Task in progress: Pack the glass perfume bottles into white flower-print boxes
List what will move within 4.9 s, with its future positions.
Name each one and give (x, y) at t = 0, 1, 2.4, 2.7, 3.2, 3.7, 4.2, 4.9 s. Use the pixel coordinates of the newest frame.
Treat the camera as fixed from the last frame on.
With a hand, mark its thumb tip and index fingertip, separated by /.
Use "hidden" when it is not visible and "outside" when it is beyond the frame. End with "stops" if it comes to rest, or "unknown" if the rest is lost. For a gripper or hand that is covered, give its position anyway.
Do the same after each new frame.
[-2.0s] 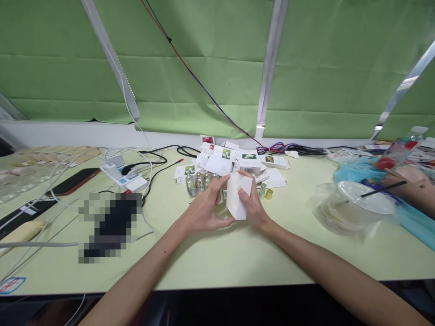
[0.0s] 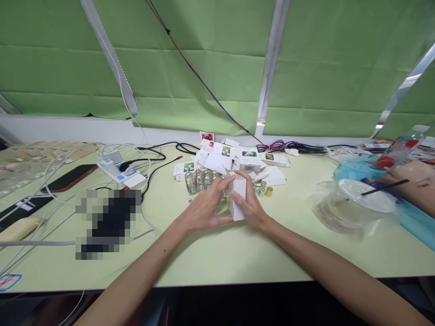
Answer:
left hand: (231, 215)/(236, 178) (233, 216)/(236, 178) (240, 214)/(224, 167) (240, 214)/(225, 169) (239, 213)/(226, 171) (239, 215)/(229, 173) (240, 221)/(230, 174) (239, 226)/(232, 176)
right hand: (232, 192)/(235, 172) (231, 191)/(234, 172) (236, 195)/(244, 172) (234, 197)/(242, 173) stops

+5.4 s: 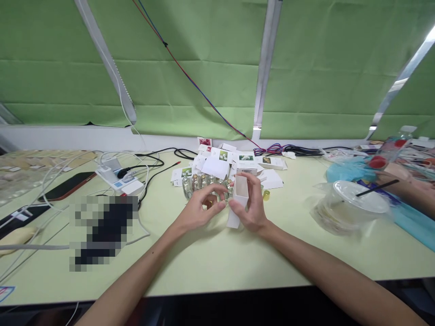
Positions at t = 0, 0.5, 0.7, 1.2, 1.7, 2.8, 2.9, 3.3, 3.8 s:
white flower-print box: (246, 161) (246, 161) (246, 161) (246, 161) (246, 161) (244, 159) (244, 158) (247, 131) (217, 156)
left hand: (227, 200)/(227, 194) (228, 201)/(228, 201) (227, 197)/(227, 196) (217, 191)/(218, 189) (216, 178)/(217, 176) (253, 166)/(240, 150) (252, 164)/(239, 148) (254, 144)/(235, 119) (229, 170)/(206, 139)
right hand: (229, 201)/(240, 175) (233, 197)/(244, 173) (231, 198)/(242, 174) (225, 206)/(237, 178) (221, 210)/(232, 180) (223, 206)/(237, 178) (222, 208)/(236, 179) stops

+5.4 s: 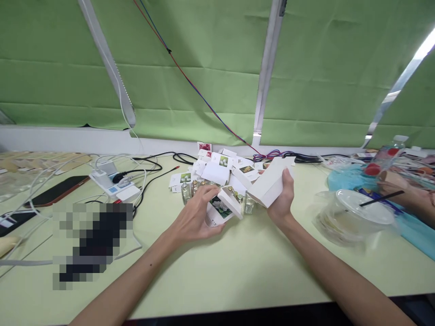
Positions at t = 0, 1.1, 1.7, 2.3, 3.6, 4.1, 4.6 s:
white folded cardboard insert: (270, 183) (256, 188) (253, 187) stops
white flower-print box: (222, 208) (224, 205) (225, 199) stops
left hand: (223, 222)/(224, 191) (224, 214)/(228, 194) (222, 211)/(229, 199) (222, 212)/(232, 199) (220, 215)/(231, 195) (219, 210)/(233, 196) (217, 210)/(236, 198)
right hand: (286, 167)/(276, 166) (267, 167)/(264, 173) (265, 169)/(267, 170) (263, 170)/(267, 170) (260, 174)/(267, 168) (261, 172)/(269, 170) (261, 171)/(270, 172)

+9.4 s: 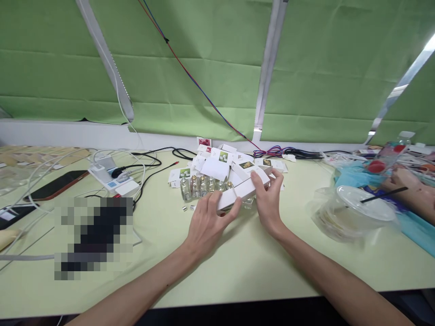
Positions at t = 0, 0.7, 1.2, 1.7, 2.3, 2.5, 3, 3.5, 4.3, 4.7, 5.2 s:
white folded cardboard insert: (248, 183) (245, 180) (245, 178) (245, 178) (244, 177) stops
white flower-print box: (226, 199) (218, 195) (218, 195) stops
left hand: (218, 209)/(239, 199) (217, 204)/(229, 189) (219, 205)/(226, 187) (218, 204)/(228, 188) (219, 206)/(225, 185) (218, 206)/(219, 181) stops
right hand: (254, 171)/(267, 169) (263, 171)/(267, 168) (259, 172)/(269, 167) (258, 170)/(267, 168) (256, 172)/(267, 168) (250, 175)/(264, 163) (247, 177)/(264, 158) (251, 177)/(265, 160) (248, 178)/(261, 161) stops

